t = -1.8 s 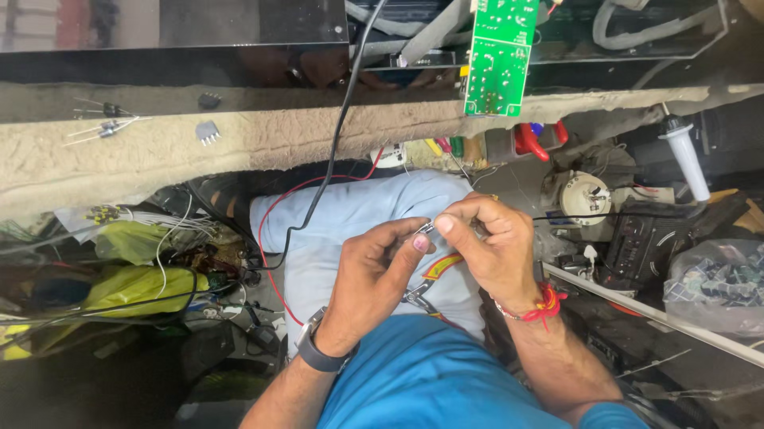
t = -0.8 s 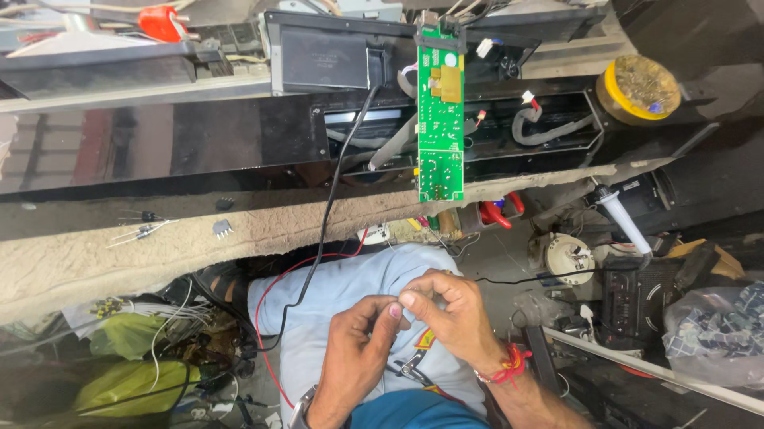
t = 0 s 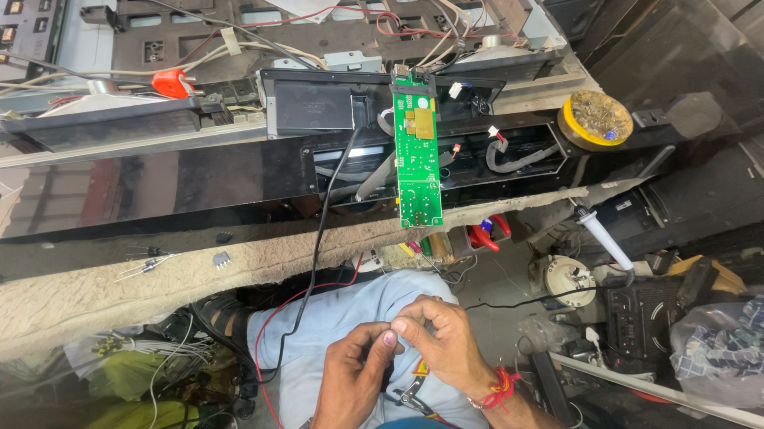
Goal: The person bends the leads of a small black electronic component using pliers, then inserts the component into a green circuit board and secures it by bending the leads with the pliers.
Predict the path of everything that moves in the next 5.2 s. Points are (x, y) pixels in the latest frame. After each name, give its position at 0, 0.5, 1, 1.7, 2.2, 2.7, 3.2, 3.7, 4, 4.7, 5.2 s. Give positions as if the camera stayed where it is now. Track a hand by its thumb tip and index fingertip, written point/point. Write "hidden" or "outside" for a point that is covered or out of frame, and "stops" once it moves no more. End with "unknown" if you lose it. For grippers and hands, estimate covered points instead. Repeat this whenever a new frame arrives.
pair of small black diodes: (393, 329) (404, 319) (409, 328) (471, 315) (480, 319) (491, 325) (493, 317) (498, 315) (497, 313) (483, 315) (480, 326)
left hand: (390, 335)/(397, 334) (404, 326)/(408, 324) (406, 336)/(411, 339) (466, 320)/(474, 325) (474, 324)/(481, 329) (487, 330)/(491, 336) (488, 321)/(492, 321) (494, 314)/(504, 321) (492, 314)/(498, 322) (484, 327)/(481, 306) (476, 335)/(475, 328)
right hand: (397, 323)/(399, 325) (409, 314)/(411, 317) (424, 328)/(423, 321) (483, 309)/(484, 295) (489, 312)/(494, 296) (500, 321)/(505, 309) (501, 319)/(502, 309) (511, 310)/(513, 309) (505, 309)/(507, 310) (491, 314)/(498, 319) (488, 322)/(496, 328)

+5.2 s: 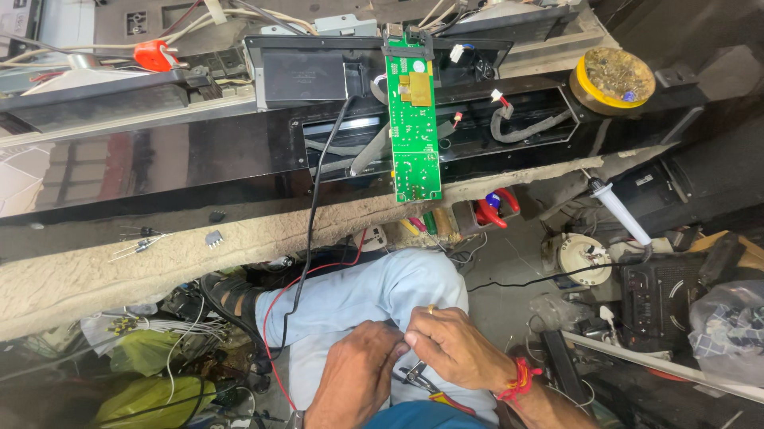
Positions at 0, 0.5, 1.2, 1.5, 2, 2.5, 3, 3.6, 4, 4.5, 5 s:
pair of small black diodes: (403, 341) (399, 331) (392, 367) (382, 368) (384, 353) (396, 348) (398, 339) (400, 334) (399, 338) (375, 339) (346, 313)
left hand: (400, 349)/(399, 342) (384, 359)/(394, 339) (391, 375)/(391, 375) (382, 377)/(382, 371) (362, 378)/(376, 350) (394, 359)/(397, 352) (383, 345)/(388, 328) (397, 347)/(394, 334) (380, 359)/(385, 332) (368, 354)/(370, 341) (333, 318)/(326, 293)
right hand: (409, 337)/(420, 342) (406, 330)/(417, 343) (416, 371)/(396, 356) (402, 378)/(391, 363) (390, 352)/(392, 361) (411, 342)/(401, 339) (405, 333)/(413, 342) (422, 331)/(407, 326) (403, 346)/(400, 332) (388, 334)/(386, 330) (359, 310)/(359, 313)

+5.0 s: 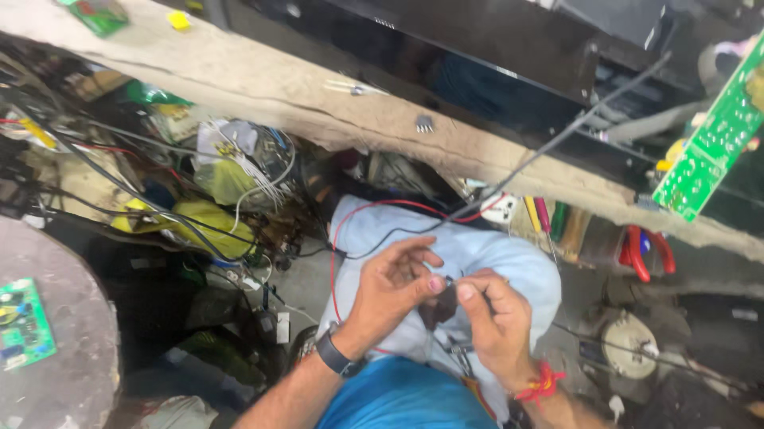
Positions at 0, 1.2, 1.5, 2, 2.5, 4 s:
pair of small black diodes: (448, 282) (348, 262) (354, 264) (391, 282) (395, 292) (395, 319)
small black diode: (356, 92) (354, 107) (381, 183) (411, 268) (397, 293) (396, 320)
left hand: (438, 281)/(437, 250) (345, 269)/(349, 252) (350, 274)/(354, 253) (386, 289)/(392, 279) (391, 301)/(395, 291) (390, 320)/(389, 314)
right hand: (463, 287)/(458, 289) (370, 88)/(379, 103) (418, 112)/(420, 97) (419, 275)/(420, 268) (408, 297)/(404, 288) (406, 310)/(410, 319)

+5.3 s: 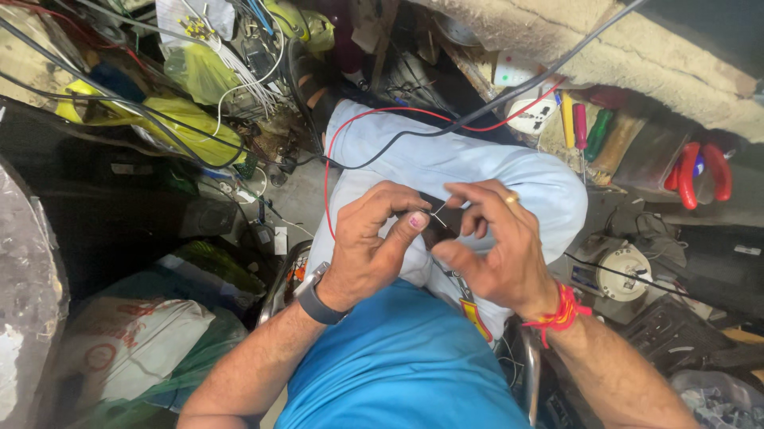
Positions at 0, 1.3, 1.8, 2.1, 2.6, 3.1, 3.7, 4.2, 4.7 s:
pair of small black diodes: (427, 214) (424, 223) (371, 175) (359, 163) (374, 186) (393, 192) (412, 206) (415, 210) (412, 216)
small black diode: (430, 216) (426, 224) (409, 212) (399, 203) (379, 189) (395, 195) (415, 209) (418, 213) (414, 219)
small black diode: hidden hidden outside outside (415, 127) (428, 207) (459, 201) (443, 202) (453, 201)
left hand: (422, 217)/(420, 206) (414, 223)/(414, 214) (361, 172)/(375, 160) (349, 171)/(362, 155) (360, 190)/(362, 157) (380, 196)/(379, 163) (407, 213)/(407, 184) (409, 215)/(413, 186) (409, 225)/(405, 183)
right hand: (441, 232)/(450, 198) (439, 221)/(434, 230) (424, 88)/(435, 69) outside outside (434, 212)/(448, 197) (462, 204)/(473, 191) (446, 216)/(448, 194) (469, 204)/(458, 188)

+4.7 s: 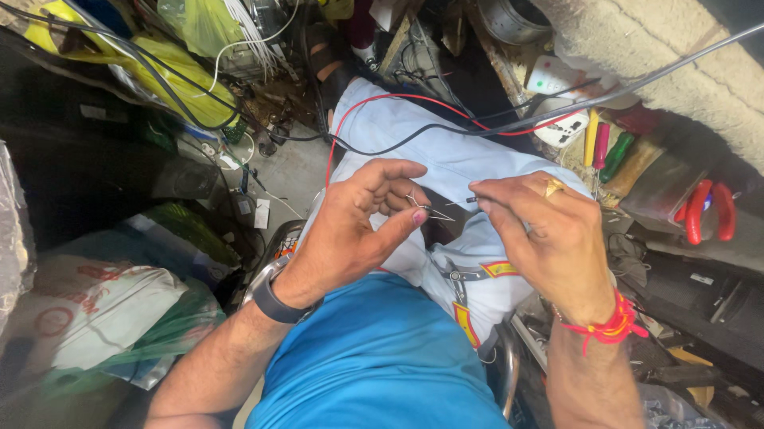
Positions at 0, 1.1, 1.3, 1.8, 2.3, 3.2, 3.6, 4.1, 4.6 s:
pair of small black diodes: (425, 209) (432, 220) (427, 217) (435, 226) (432, 229) (422, 229) (424, 227) (446, 228) (430, 224)
small black diode: (473, 199) (469, 202) (471, 219) (441, 226) (438, 231) (429, 228) hidden hidden hidden
left hand: (421, 218)/(423, 171) (430, 227)/(433, 195) (425, 225)/(427, 191) (441, 246)/(445, 202) (435, 242)/(439, 205) (419, 232)/(424, 208) (426, 235)/(430, 206) (413, 249)/(449, 226) (423, 232)/(433, 210)
right hand: (489, 205)/(482, 186) (474, 202)/(497, 186) (472, 227)/(482, 203) (451, 229)/(456, 218) (449, 229)/(451, 219) (453, 246)/(436, 227) (453, 240)/(438, 221) (448, 235)/(447, 236) (449, 245)/(453, 214)

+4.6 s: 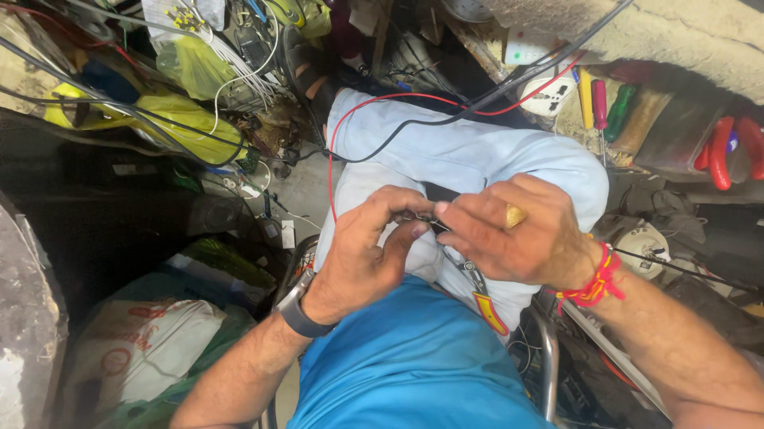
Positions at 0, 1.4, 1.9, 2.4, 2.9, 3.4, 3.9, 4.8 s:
pair of small black diodes: (425, 217) (434, 233) (435, 232) (436, 231) (421, 210) (431, 221) (439, 228) (455, 242)
left hand: (421, 226)/(425, 203) (429, 238)/(430, 219) (419, 257)/(441, 237) (425, 239)/(432, 220) (416, 212)/(409, 192) (425, 228)/(416, 209) (426, 260)/(458, 229) (446, 267)/(445, 218)
right hand: (450, 234)/(443, 204) (456, 240)/(453, 227) (446, 235)/(444, 242) (450, 235)/(456, 232) (449, 239)/(454, 211) (444, 232)/(440, 225) (462, 238)/(463, 241) (461, 230)/(458, 229)

